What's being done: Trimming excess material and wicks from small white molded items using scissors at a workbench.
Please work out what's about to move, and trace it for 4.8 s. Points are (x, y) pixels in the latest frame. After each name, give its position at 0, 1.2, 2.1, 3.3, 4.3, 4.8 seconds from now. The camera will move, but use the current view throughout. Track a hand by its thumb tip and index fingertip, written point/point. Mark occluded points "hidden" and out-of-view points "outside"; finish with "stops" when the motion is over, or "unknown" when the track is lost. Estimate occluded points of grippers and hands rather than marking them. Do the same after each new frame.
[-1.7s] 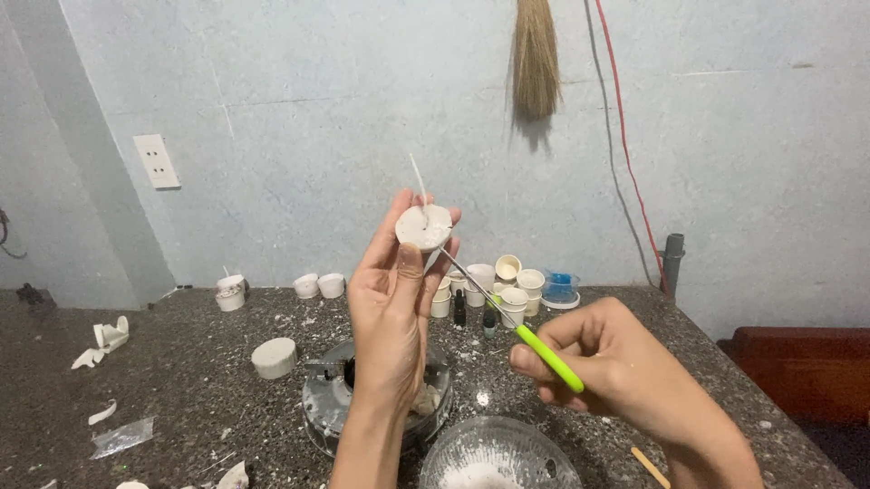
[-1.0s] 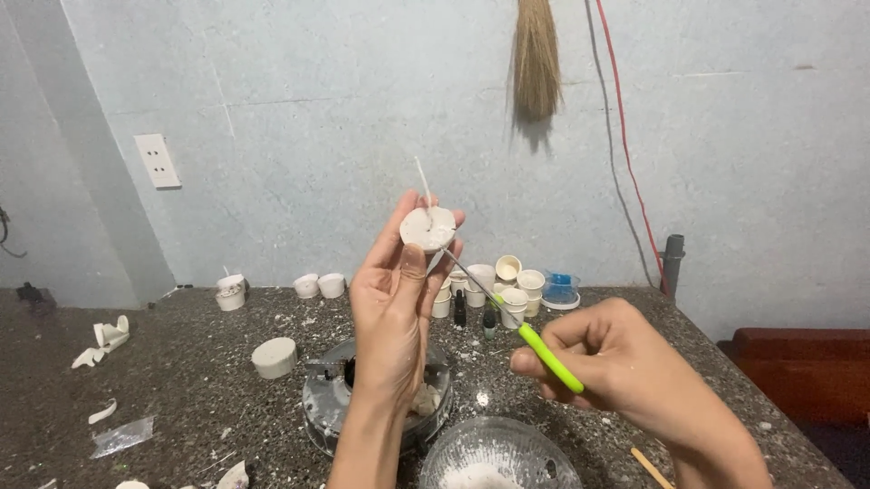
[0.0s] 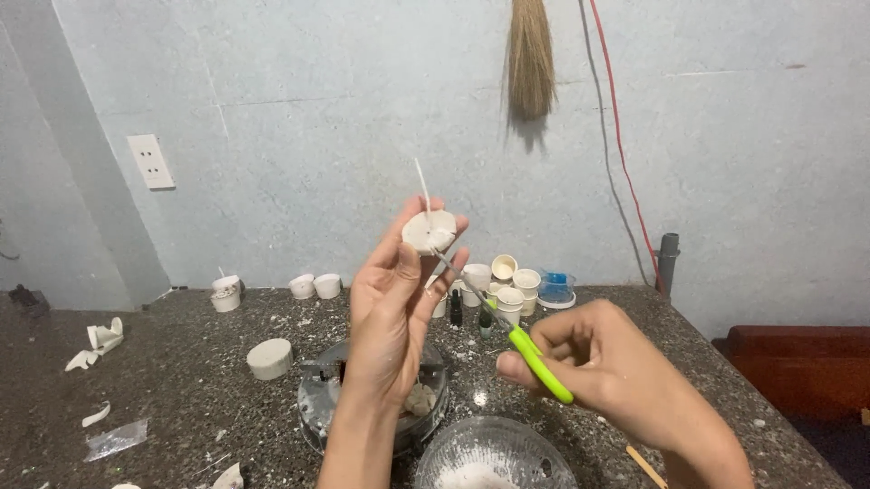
white molded disc with wick: (430, 232) (432, 233) (435, 234) (444, 268) (449, 272) (433, 248)
green-handled scissors: (511, 329) (515, 324) (516, 326) (538, 342) (524, 353) (540, 328)
left hand: (413, 245)/(421, 202) (424, 248)/(415, 194) (448, 254)/(422, 202) (447, 284)/(444, 227) (453, 289)/(458, 231) (405, 242)/(443, 231)
right hand: (491, 362)/(576, 382) (489, 362)/(594, 369) (490, 358)/(593, 374) (515, 374)/(623, 386) (499, 390)/(596, 411) (518, 369)/(627, 382)

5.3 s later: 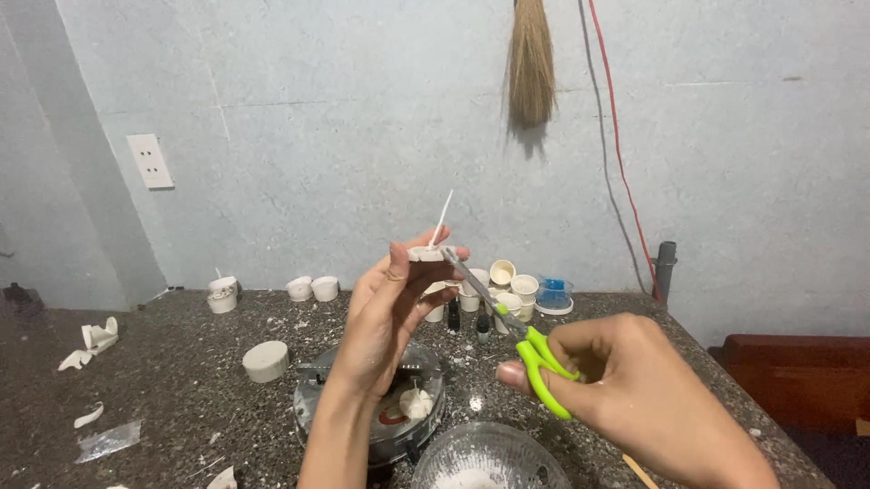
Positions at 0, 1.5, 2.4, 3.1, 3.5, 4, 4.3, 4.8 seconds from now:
white molded disc with wick: (431, 254) (414, 269) (412, 264) (426, 270) (418, 267) (420, 268) (432, 270) (420, 268)
green-handled scissors: (522, 331) (508, 339) (509, 341) (510, 345) stops
left hand: (401, 245)/(446, 232) (392, 247)/(417, 271) (397, 253)/(418, 237) (415, 254)/(437, 246) (407, 254)/(421, 247) (411, 256)/(422, 249) (423, 258)/(434, 252) (410, 257)/(420, 248)
right hand: (495, 369)/(595, 389) (515, 375)/(591, 392) (501, 382)/(597, 395) (504, 382)/(594, 407) (511, 381)/(590, 416) (496, 392)/(590, 416) (504, 389)/(560, 431) (524, 387)/(572, 436)

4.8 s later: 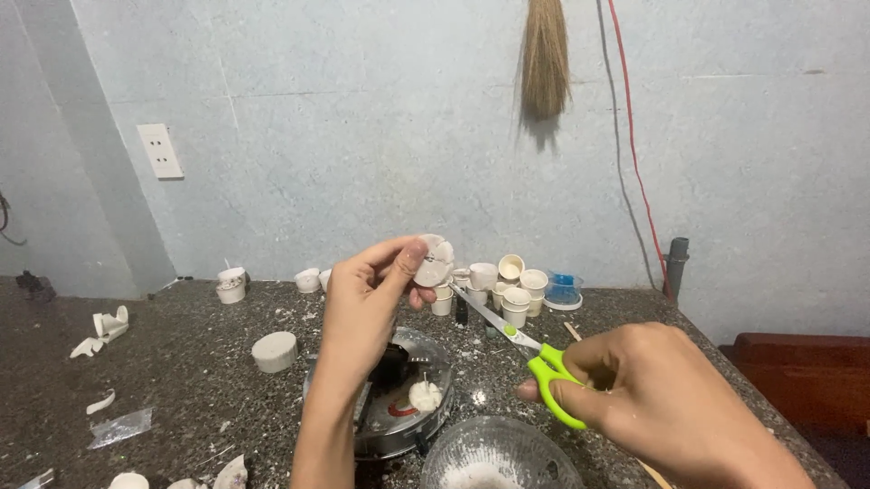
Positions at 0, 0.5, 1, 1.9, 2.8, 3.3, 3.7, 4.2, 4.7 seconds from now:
white molded disc with wick: (434, 261) (433, 259) (447, 263) (417, 254) (410, 266) (403, 263) (415, 267) (418, 262) (429, 245)
green-handled scissors: (527, 344) (534, 344) (530, 338) (542, 348) (534, 347) (539, 367) (526, 358) (526, 353) (521, 345)
left hand: (424, 250)/(433, 241) (420, 248)/(433, 242) (440, 253)/(447, 247) (420, 254)/(405, 253) (419, 267)/(415, 250) (387, 269)/(400, 244) (396, 260)/(407, 248) (391, 265)/(411, 242) (423, 260)/(432, 225)
right hand: (539, 383)/(588, 434) (518, 387)/(622, 407) (543, 382)/(526, 405) (524, 387)/(623, 408) (524, 393)/(589, 423) (527, 402)/(577, 451) (506, 390)/(574, 455) (515, 390)/(567, 438) (498, 374)/(574, 426)

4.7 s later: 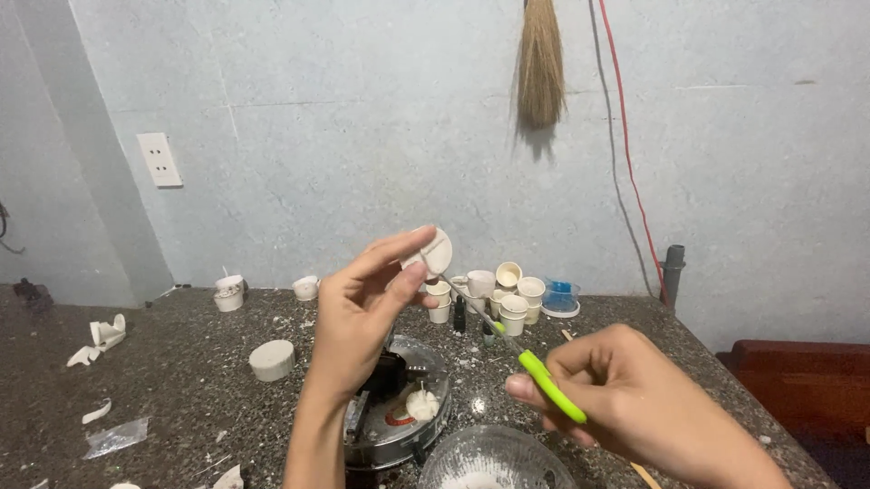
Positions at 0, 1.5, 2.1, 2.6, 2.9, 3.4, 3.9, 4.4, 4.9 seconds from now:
white molded disc with wick: (430, 254) (412, 242) (429, 252) (427, 250) (431, 250) (433, 253) (433, 249) (443, 235) (437, 229)
green-handled scissors: (521, 353) (521, 353) (525, 347) (538, 349) (533, 350) (536, 348) (545, 352) (525, 345) (520, 336)
left hand: (423, 270)/(432, 234) (406, 267)/(405, 223) (443, 295)/(431, 231) (443, 293)/(425, 226) (445, 295)/(429, 229) (446, 292)/(435, 234) (445, 291)/(433, 225) (442, 281)/(438, 215) (439, 266)/(428, 214)
right hand: (498, 383)/(574, 435) (516, 377)/(601, 402) (507, 385)/(603, 391) (522, 389)/(617, 403) (511, 388)/(603, 413) (519, 387)/(621, 388) (528, 387)/(625, 403) (504, 379)/(596, 396) (508, 372)/(587, 391)

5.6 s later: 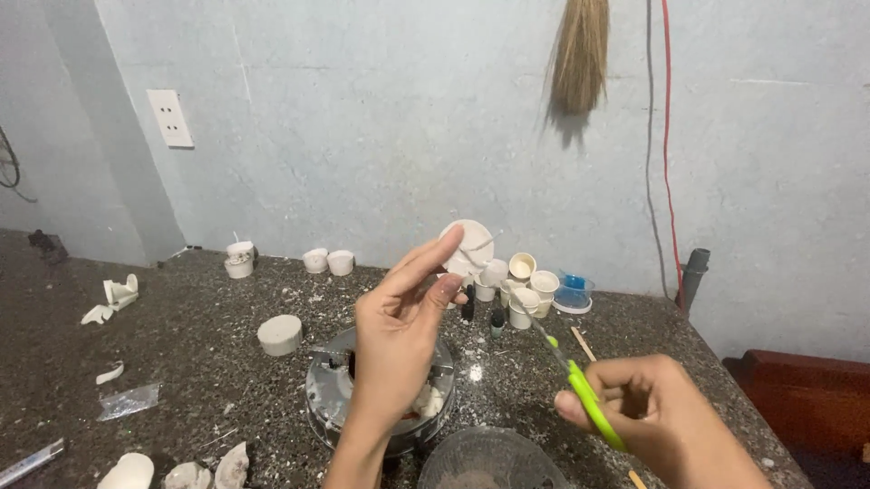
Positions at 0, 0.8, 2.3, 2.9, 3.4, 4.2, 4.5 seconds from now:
white molded disc with wick: (468, 247) (467, 247) (462, 266) (441, 268) (444, 272) (461, 279) (454, 270)
green-handled scissors: (567, 367) (546, 358) (552, 362) (563, 365) (556, 359) (540, 372) (534, 364)
left hand: (457, 281)/(455, 235) (461, 280)/(453, 234) (456, 295)/(458, 248) (438, 290)/(430, 235) (448, 301)/(434, 243) (456, 307)/(459, 246) (456, 301)/(449, 237)
right hand: (550, 399)/(623, 420) (530, 399)/(612, 406) (540, 401)/(618, 410) (547, 399)/(614, 434) (548, 395)/(610, 422) (524, 410)/(611, 421) (515, 401)/(596, 417)

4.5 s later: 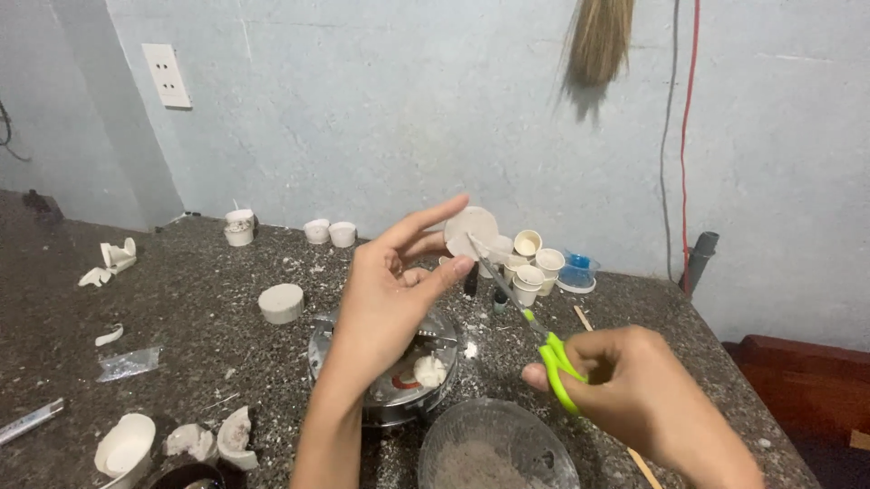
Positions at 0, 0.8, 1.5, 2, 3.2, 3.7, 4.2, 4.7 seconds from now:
white molded disc with wick: (470, 234) (469, 252) (457, 249) (458, 254) (448, 257) (455, 234) (474, 242) (447, 226)
left hand: (471, 266)/(466, 199) (468, 291)/(466, 214) (456, 283)/(458, 215) (456, 287)/(459, 218) (440, 276)/(463, 228) (448, 258)/(451, 232) (468, 262)/(463, 222) (444, 250)/(442, 215)
right hand: (522, 371)/(606, 389) (510, 377)/(591, 385) (529, 381)/(588, 419) (527, 382)/(573, 409) (537, 385)/(612, 388) (541, 387)/(627, 397) (534, 380)/(616, 384) (552, 379)/(619, 395)

